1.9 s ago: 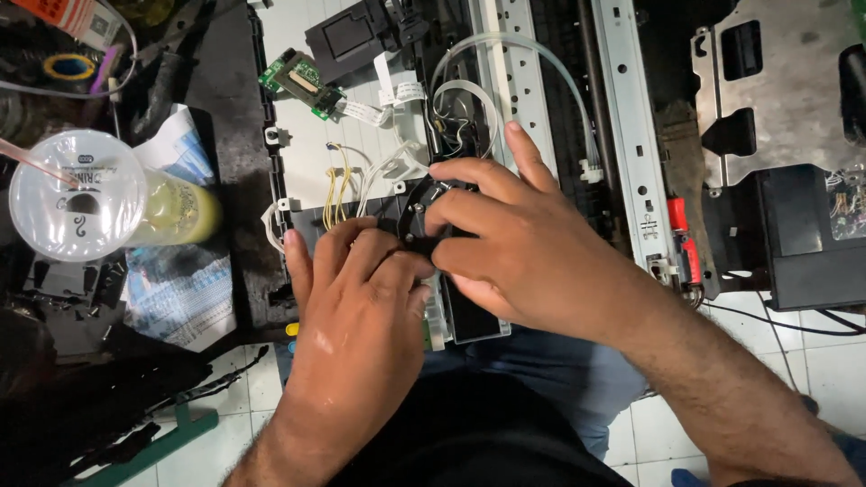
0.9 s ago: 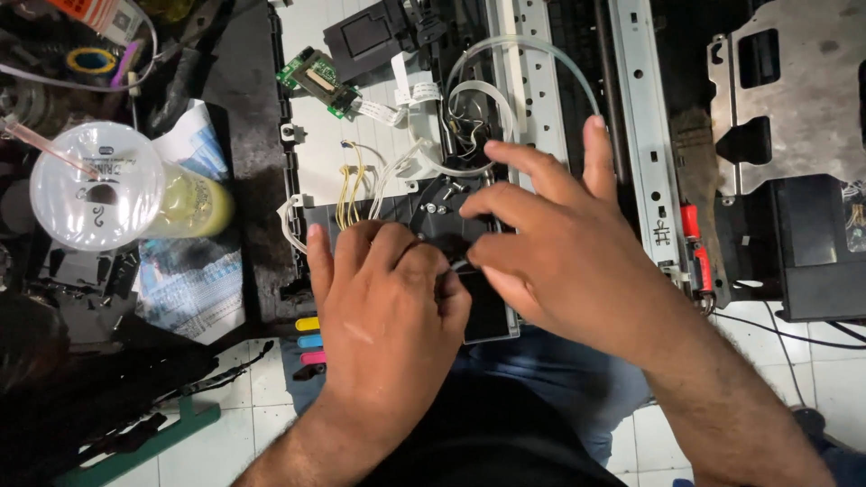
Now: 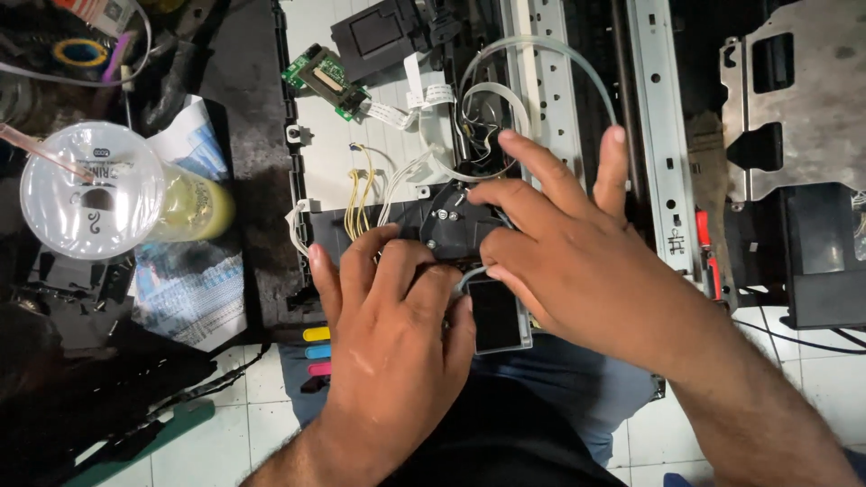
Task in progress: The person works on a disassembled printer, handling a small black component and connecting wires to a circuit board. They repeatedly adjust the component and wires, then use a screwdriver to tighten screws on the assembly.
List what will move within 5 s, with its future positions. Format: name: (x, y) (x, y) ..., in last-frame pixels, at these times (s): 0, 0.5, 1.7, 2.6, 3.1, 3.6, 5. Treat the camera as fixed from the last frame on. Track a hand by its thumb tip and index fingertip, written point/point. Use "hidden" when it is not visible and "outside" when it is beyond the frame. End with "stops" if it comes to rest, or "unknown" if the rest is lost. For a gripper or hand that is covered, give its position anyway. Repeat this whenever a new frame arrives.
short gray ink tube bundle: (476, 272) (473, 268) (468, 276) (464, 276) (464, 273) (459, 275) (481, 269)
left hand: (461, 296)/(449, 287) (459, 280)/(446, 290) (325, 365)/(245, 324) (356, 340)/(345, 308) (354, 336)/(347, 298) (356, 333)/(316, 295) (373, 337)/(363, 334)
right hand: (498, 268)/(513, 274) (481, 256)/(509, 274) (484, 270)/(485, 273) (473, 270)/(492, 284) (479, 271)/(485, 282) (464, 276)/(475, 278) (554, 285)/(540, 273)

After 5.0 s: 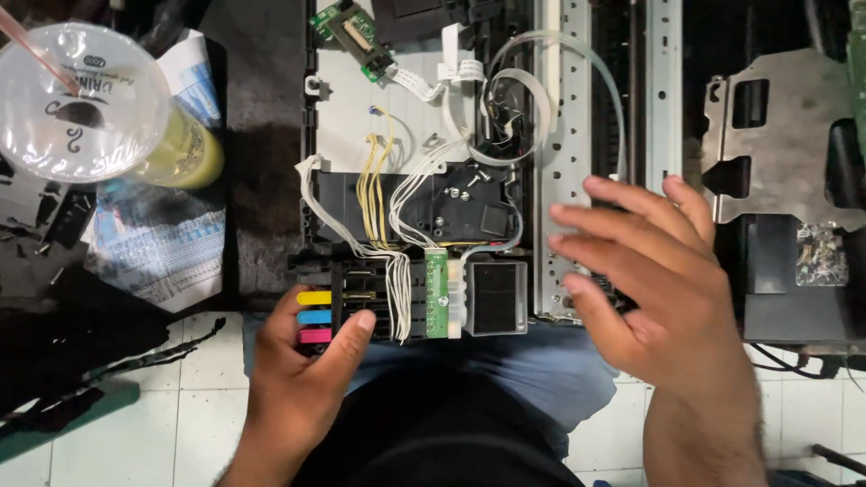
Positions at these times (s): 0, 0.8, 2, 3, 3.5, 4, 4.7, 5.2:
left hand: (368, 310)/(356, 308) (463, 293)/(464, 261) (454, 287)/(483, 249) (453, 284)/(460, 259) (463, 284)/(471, 259) (459, 268)/(460, 263) (481, 281)/(483, 258) (466, 293)/(481, 265)
right hand: (565, 269)/(555, 256) (506, 333)/(510, 243) (521, 308)/(518, 230) (494, 337)/(495, 248) (493, 344)/(495, 255) (477, 334)/(487, 254) (480, 355)/(493, 262) (503, 324)/(517, 245)

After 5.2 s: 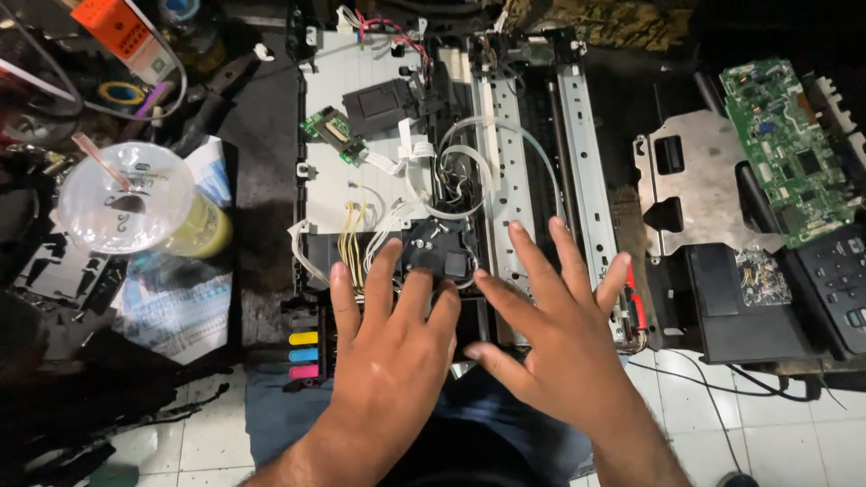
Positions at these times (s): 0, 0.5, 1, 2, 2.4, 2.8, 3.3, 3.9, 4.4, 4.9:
metal tweezers: hidden hidden hidden (504, 246) (506, 246) (506, 246) (556, 239) (662, 288) (474, 248) (448, 243)
short gray ink tube bundle: (467, 284) (474, 276) (473, 272) (475, 273) (477, 273) (479, 271) (472, 277) (463, 285) (451, 288) (449, 292)
left hand: (436, 325)/(445, 299) (442, 325)/(465, 278) (434, 327)/(463, 285) (445, 313)/(460, 282) (444, 312)/(458, 280) (443, 312)/(455, 277) (427, 326)/(456, 270) (284, 455)/(282, 457) (299, 452)/(302, 412) (295, 458)/(302, 416)
right hand: (471, 352)/(471, 279) (468, 343)/(477, 280) (545, 287)/(545, 263) (496, 250)/(506, 236) (494, 250)/(512, 236) (493, 247)/(509, 231) (548, 238)/(547, 224) (656, 295)/(701, 251) (458, 289)/(452, 269) (443, 287)/(433, 279)

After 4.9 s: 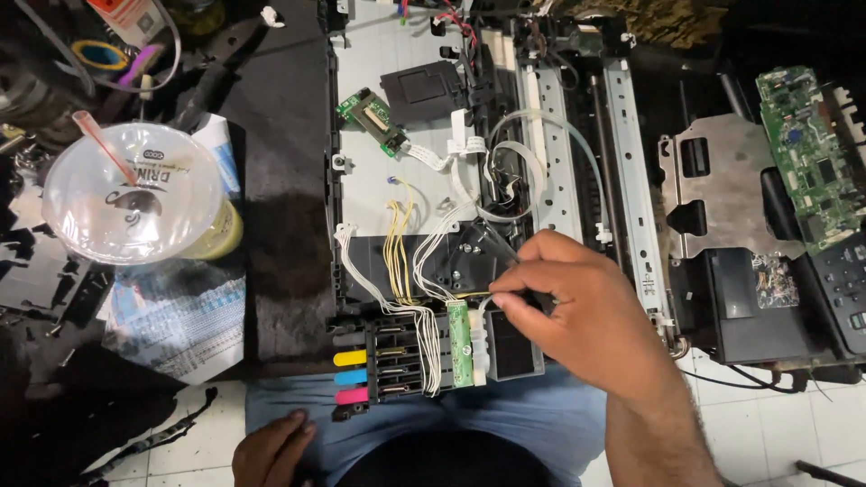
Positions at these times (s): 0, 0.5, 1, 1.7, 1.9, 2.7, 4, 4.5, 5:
metal tweezers: (503, 250) (502, 258) (507, 286) (595, 288) (584, 284) (560, 291) (751, 370) (661, 260) (587, 193)
short gray ink tube bundle: (489, 299) (489, 301) (496, 297) (505, 292) (499, 292) (490, 293) (502, 290) stops
left hand: (309, 474)/(311, 426) (511, 412)/(504, 359) (493, 346)/(495, 311) (458, 344)/(494, 303) (448, 337)/(481, 312) (458, 337)/(475, 322) (228, 473)/(237, 458) unknown
right hand: (499, 298)/(487, 289) (514, 304)/(503, 301) (544, 319)/(503, 307) (565, 302)/(577, 278) (553, 295)/(566, 286) (527, 292)/(540, 295) (740, 365)/(764, 374) (648, 275)/(642, 243) (601, 207)/(589, 184)

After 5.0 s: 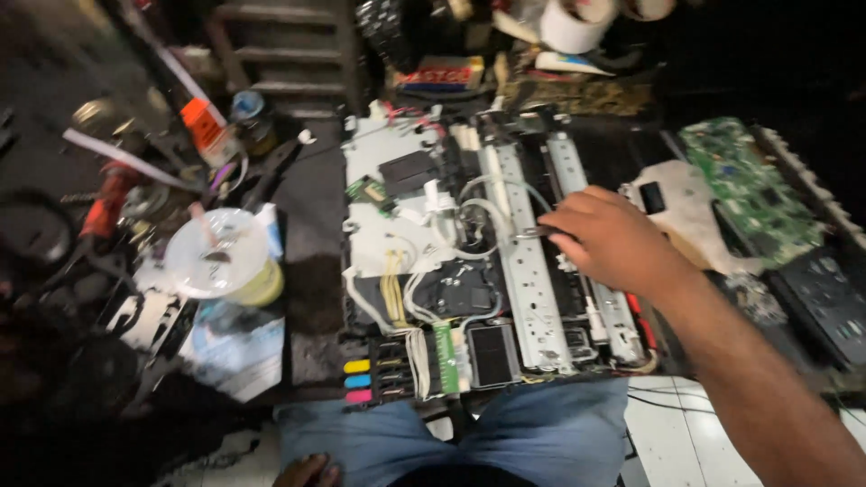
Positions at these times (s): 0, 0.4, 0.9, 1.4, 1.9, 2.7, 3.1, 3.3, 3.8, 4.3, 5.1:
black ink cartridge holder with colored tabs and green board: (402, 364) (402, 364) (402, 364) (402, 364) (399, 365) (409, 372) (410, 375) (409, 373) (423, 386) (406, 369) (418, 382)
long white wire bundle: (396, 331) (396, 331) (396, 331) (396, 331) (396, 331) (396, 331) (413, 341) (410, 335) (444, 343) (462, 367) (482, 416)
left hand: (336, 478)/(336, 465) outside/(337, 456) (295, 475)/(299, 454) (389, 418)/(342, 360) (416, 398)/(405, 406) (422, 403)/(398, 380) (409, 404)/(381, 386) (411, 403)/(382, 386) (415, 426)/(392, 413) (367, 366)/(387, 352) (387, 385)/(393, 372)
right hand: (555, 240)/(542, 223) (706, 335)/(708, 313) outside outside (435, 473)/(429, 461) (451, 314)/(395, 283) (351, 282)/(344, 295) (362, 276)/(373, 282) (446, 283)/(452, 285) (478, 311)/(471, 302) (494, 353)/(448, 345)

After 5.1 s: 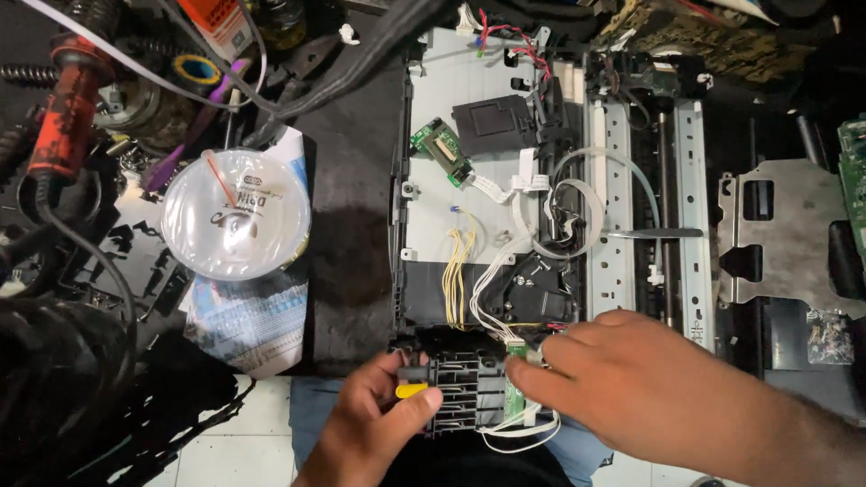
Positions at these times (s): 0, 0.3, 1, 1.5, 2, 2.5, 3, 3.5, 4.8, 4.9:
long white wire bundle: (528, 430) (535, 424) (502, 443) (489, 428) (491, 424) (492, 414) (502, 399) (494, 389) (509, 373) (508, 374)
left hand: (435, 391)/(435, 366) (434, 390)/(438, 368) (438, 379)/(430, 389) (476, 458)/(377, 351) (481, 442)/(385, 350) (466, 431)/(387, 348) (430, 385)/(397, 319) (446, 423)/(394, 330) (514, 409)/(488, 354) (514, 405)/(489, 359)
right hand: (572, 387)/(519, 369) (598, 387)/(566, 383) (564, 433)/(566, 460) (491, 462)/(535, 458) (493, 459)/(511, 459) (498, 439)/(530, 454) (549, 406)/(548, 409) (517, 371)/(512, 372) (513, 357)/(570, 369) (510, 356)/(584, 370)

